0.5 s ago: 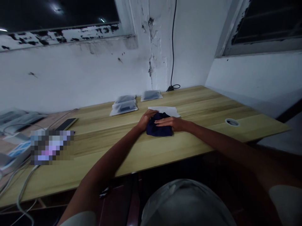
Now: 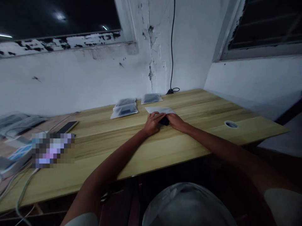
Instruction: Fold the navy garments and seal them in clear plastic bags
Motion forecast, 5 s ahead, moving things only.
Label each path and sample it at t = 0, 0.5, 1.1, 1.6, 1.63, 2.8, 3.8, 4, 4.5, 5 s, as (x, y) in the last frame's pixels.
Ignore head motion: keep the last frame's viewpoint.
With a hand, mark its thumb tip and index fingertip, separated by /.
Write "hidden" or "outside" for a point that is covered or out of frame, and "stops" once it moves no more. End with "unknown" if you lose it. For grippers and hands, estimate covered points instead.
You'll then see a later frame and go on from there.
frosted plastic zip bag: (160, 111) (161, 116) (157, 114) (154, 116) (154, 115) (153, 118) (161, 110) (157, 103) stops
frosted plastic zip bag: (125, 111) (125, 111) (125, 111) (125, 111) (125, 111) (125, 111) (124, 112) (124, 112) (147, 120) (147, 119)
left hand: (158, 125)/(166, 114) (153, 120)/(155, 119) (153, 123)/(155, 123) (165, 126)/(165, 124) (165, 126)/(165, 124) (165, 126)/(164, 125) (137, 116)/(137, 114) (137, 117)/(138, 117) (160, 132)/(163, 130) (161, 128)/(161, 126)
right hand: (167, 120)/(162, 118) (167, 124)/(161, 119) (170, 118)/(170, 116) (167, 122)/(165, 123) (167, 122)/(165, 123) (165, 123)/(166, 126) (159, 121)/(159, 119) (156, 116)/(157, 113) (164, 128)/(157, 127) (163, 126)/(160, 127)

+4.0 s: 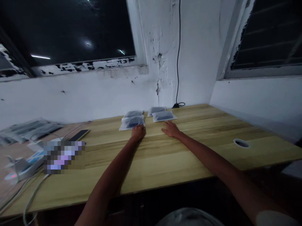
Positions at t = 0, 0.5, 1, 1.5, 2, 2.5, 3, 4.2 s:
navy garment: hidden hidden hidden hidden (163, 132) (163, 132) (165, 134) (181, 115)
frosted plastic zip bag: (132, 123) (154, 132) (154, 132) (162, 127) (162, 129) (161, 128) (161, 129) (145, 122)
left hand: (144, 128)/(144, 128) (166, 145)/(169, 144) (167, 141)/(167, 139) (154, 132)/(155, 132) (152, 134)/(151, 132) (155, 131)/(157, 129) (160, 137)/(163, 135) (141, 128)/(143, 127)
right hand: (162, 129)/(163, 125) (170, 142)/(163, 140) (169, 139)/(166, 141) (172, 130)/(174, 131) (174, 134)/(175, 130) (166, 139)/(160, 138) (167, 137)/(162, 132) (185, 116)/(186, 110)

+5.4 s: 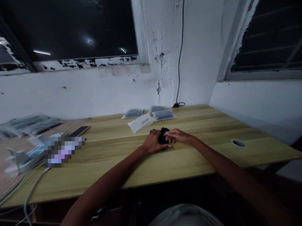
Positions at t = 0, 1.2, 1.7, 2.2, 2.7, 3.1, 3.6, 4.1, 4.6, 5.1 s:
navy garment: (163, 136) (165, 132) (165, 132) (166, 132) (167, 133) (168, 132) (174, 137) (173, 149) (167, 145) (166, 140)
left hand: (170, 146)/(164, 136) (150, 137)/(150, 127) (157, 141)/(157, 137) (150, 131)/(148, 128) (147, 128)/(146, 126) (150, 124)/(149, 122) (154, 145)/(155, 146) (163, 140)/(163, 140) (160, 140)/(158, 132) (154, 135)/(150, 129)
right hand: (166, 133)/(165, 139) (177, 125)/(179, 124) (179, 130)/(174, 126) (186, 123)/(185, 115) (183, 126)/(182, 125) (187, 136)/(185, 136) (180, 132)/(185, 134) (172, 141)/(171, 135) (178, 135)/(173, 138) (178, 130)/(175, 127)

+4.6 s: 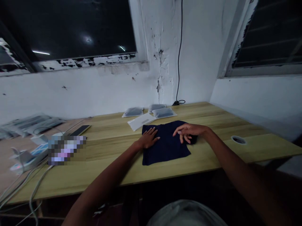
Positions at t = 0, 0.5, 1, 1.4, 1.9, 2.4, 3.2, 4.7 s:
navy garment: (166, 143) (165, 138) (165, 138) (167, 137) (165, 130) (165, 138) (166, 138) (168, 131)
left hand: (160, 138)/(158, 130) (153, 133)/(150, 128) (150, 130)/(148, 131) (150, 160)/(157, 148) (148, 139)/(153, 133) (150, 138)/(151, 135) (145, 140)/(147, 137) (150, 129)/(146, 130)
right hand: (177, 132)/(173, 136) (177, 128)/(174, 125) (196, 130)/(187, 126) (196, 139)/(183, 132) (187, 130)/(183, 130) (183, 129)/(182, 130) (184, 128)/(186, 130) unknown

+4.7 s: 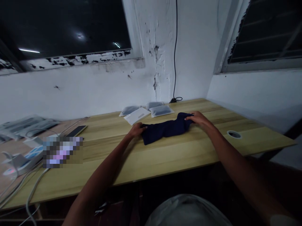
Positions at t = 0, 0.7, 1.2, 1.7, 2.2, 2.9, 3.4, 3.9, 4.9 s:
navy garment: (166, 129) (154, 129) (158, 134) (160, 135) (178, 116) (155, 144) (159, 135) (162, 129) (165, 129)
frosted plastic zip bag: (137, 116) (137, 116) (137, 116) (138, 114) (138, 119) (162, 129) (159, 122) (162, 123) (162, 125)
left hand: (148, 127)/(144, 128) (143, 126)/(139, 117) (158, 130)/(155, 125) (142, 126)/(141, 120) (134, 126)/(136, 126) (151, 131)/(156, 128) (154, 130)/(157, 127) (156, 131)/(160, 127) (156, 131)/(160, 130)

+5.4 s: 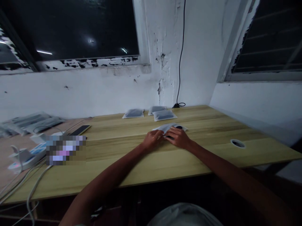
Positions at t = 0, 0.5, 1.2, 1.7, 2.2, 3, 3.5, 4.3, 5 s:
frosted plastic zip bag: (164, 116) (164, 116) (164, 116) (164, 116) (164, 116) (165, 123) (167, 125) (160, 125) (163, 127)
frosted plastic zip bag: (169, 129) (166, 130) (151, 130) (139, 126) (134, 120) stops
left hand: (163, 137)/(163, 135) (163, 136)/(163, 135) (141, 140)/(145, 135) (152, 135)/(146, 131) (143, 130)/(144, 128) (155, 136)/(157, 131) (158, 136)/(158, 136) (155, 134)/(153, 131) (159, 135)/(159, 135)

